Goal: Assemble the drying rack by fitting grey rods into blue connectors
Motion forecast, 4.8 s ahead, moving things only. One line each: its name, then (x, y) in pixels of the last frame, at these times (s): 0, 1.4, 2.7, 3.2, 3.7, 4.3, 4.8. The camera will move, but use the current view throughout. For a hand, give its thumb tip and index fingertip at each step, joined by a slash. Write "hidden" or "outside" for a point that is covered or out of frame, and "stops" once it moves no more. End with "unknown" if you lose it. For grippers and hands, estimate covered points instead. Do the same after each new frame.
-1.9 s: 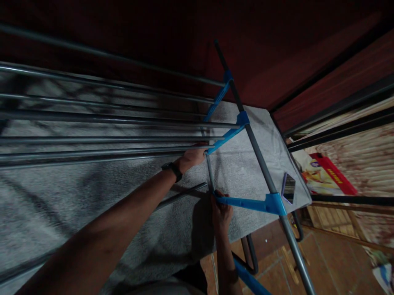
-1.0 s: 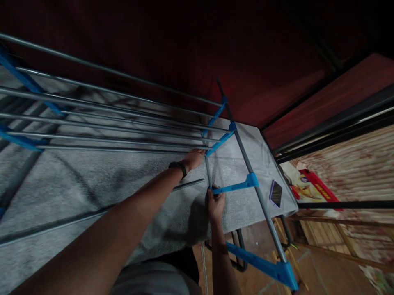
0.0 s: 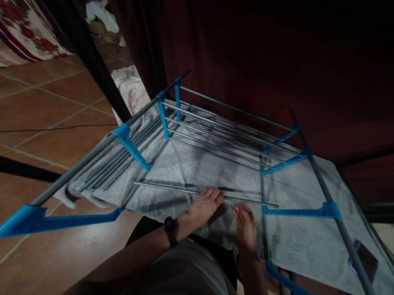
grey metal rod: (205, 193) (204, 195) (182, 190) (187, 194) (235, 174) (199, 57) (202, 175)
left hand: (214, 201)/(221, 197) (163, 192)/(172, 187) (173, 195)/(173, 191) (179, 201)/(180, 197) (203, 204)/(201, 201) (199, 182)/(197, 173) (196, 181)/(196, 178)
right hand: (243, 209)/(244, 206) (243, 215)/(244, 210) (249, 206)/(251, 208) (248, 198)/(250, 197) (227, 186)/(226, 179) (221, 173)/(216, 157) (221, 186)/(210, 175)

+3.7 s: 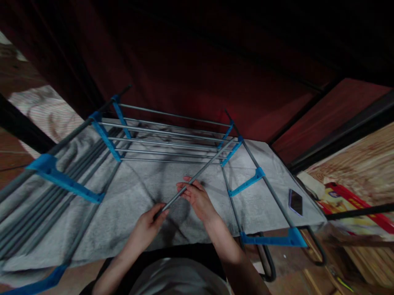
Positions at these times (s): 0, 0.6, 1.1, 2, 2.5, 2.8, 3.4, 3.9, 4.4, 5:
grey metal rod: (198, 174) (118, 77) (162, 186) (155, 193) (150, 196) (152, 196) (150, 200) (165, 199) stops
left hand: (170, 211)/(169, 210) (155, 189)/(153, 182) (154, 190)/(155, 188) (139, 198)/(139, 199) (139, 200)/(138, 200) (137, 201)/(135, 199) (128, 204)/(126, 206) (118, 201)/(120, 203) (91, 206)/(78, 211) (91, 205)/(82, 214)
right hand: (186, 185)/(185, 179) (170, 172)/(164, 161) (184, 188)/(171, 181) (214, 179)/(231, 171) (218, 178)/(220, 175) (218, 180)/(220, 180) (217, 186)/(218, 187) (215, 194)/(215, 193) (218, 193)/(219, 194) (211, 195)/(212, 193)

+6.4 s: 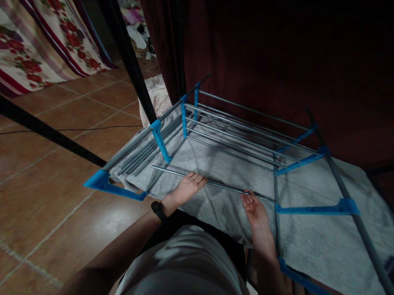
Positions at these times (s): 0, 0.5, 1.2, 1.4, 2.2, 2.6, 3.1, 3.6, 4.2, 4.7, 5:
grey metal rod: (212, 183) (211, 183) (214, 186) (214, 186) (213, 187) (212, 185) (200, 181) (202, 180) (203, 179) (204, 180) (206, 178)
left hand: (199, 184)/(206, 181) (201, 184)/(207, 182) (200, 187)/(207, 186) (200, 187)/(207, 186) (200, 188)/(209, 186) (202, 186)/(210, 185) (200, 185)/(203, 182) (206, 186)/(206, 185) stops
right hand: (250, 194)/(252, 193) (252, 194)/(255, 192) (251, 199)/(252, 197) (253, 199)/(253, 197) (256, 200)/(255, 198) (255, 198)/(256, 198) (254, 197)/(255, 196) (260, 198)/(258, 199) (261, 198)/(259, 198) (265, 203)/(260, 205) (281, 217)/(287, 211)

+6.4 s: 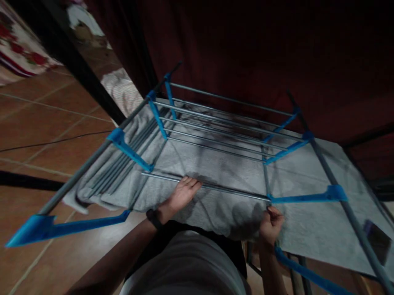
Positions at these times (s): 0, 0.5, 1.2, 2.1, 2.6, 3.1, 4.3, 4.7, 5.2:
grey metal rod: (203, 184) (208, 186) stops
left hand: (195, 189)/(201, 185) (195, 190)/(205, 182) (157, 183)/(162, 174) (178, 186)/(186, 179) (178, 186)/(185, 179) (165, 184)/(166, 175) (148, 176)/(149, 168) stops
right hand: (266, 212)/(269, 209) (223, 196)/(217, 187) (224, 195)/(216, 189) (220, 194)/(217, 188) (216, 193)/(213, 187) (208, 191)/(198, 182) stops

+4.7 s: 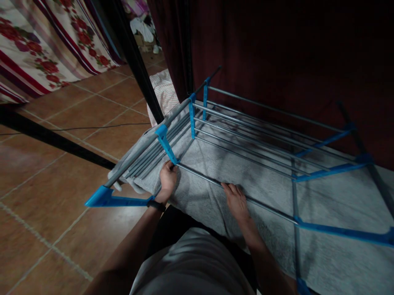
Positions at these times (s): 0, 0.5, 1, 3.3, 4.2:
grey metal rod: (233, 191) (231, 190) (231, 190) (224, 184) (233, 184)
left hand: (176, 167)/(178, 163) (176, 167)/(178, 162) (176, 165)/(177, 162) (179, 163)/(176, 166) (182, 160)/(181, 161)
right hand: (230, 193)/(220, 184) (228, 193)/(221, 185) (226, 191)/(225, 192) (293, 230)/(292, 223) (300, 221)/(305, 222)

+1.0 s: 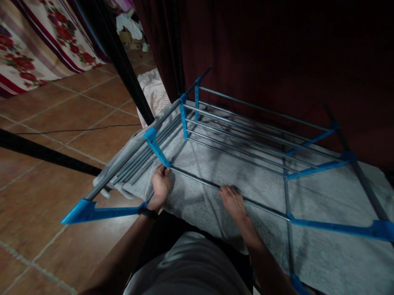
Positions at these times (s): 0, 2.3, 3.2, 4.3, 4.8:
grey and blue drying rack frame: (233, 157) (232, 153) (236, 154) (246, 154) (244, 155)
grey metal rod: (226, 191) (225, 188) (230, 187) (243, 188) (241, 189)
left hand: (168, 168)/(169, 165) (171, 167)/(168, 169) (174, 163)/(173, 164) (186, 165)/(185, 166) (184, 166)/(183, 168)
right hand: (220, 192)/(220, 194) (286, 228)/(286, 221) (293, 218)/(297, 219) (305, 223)/(310, 224) (301, 221)/(310, 227)

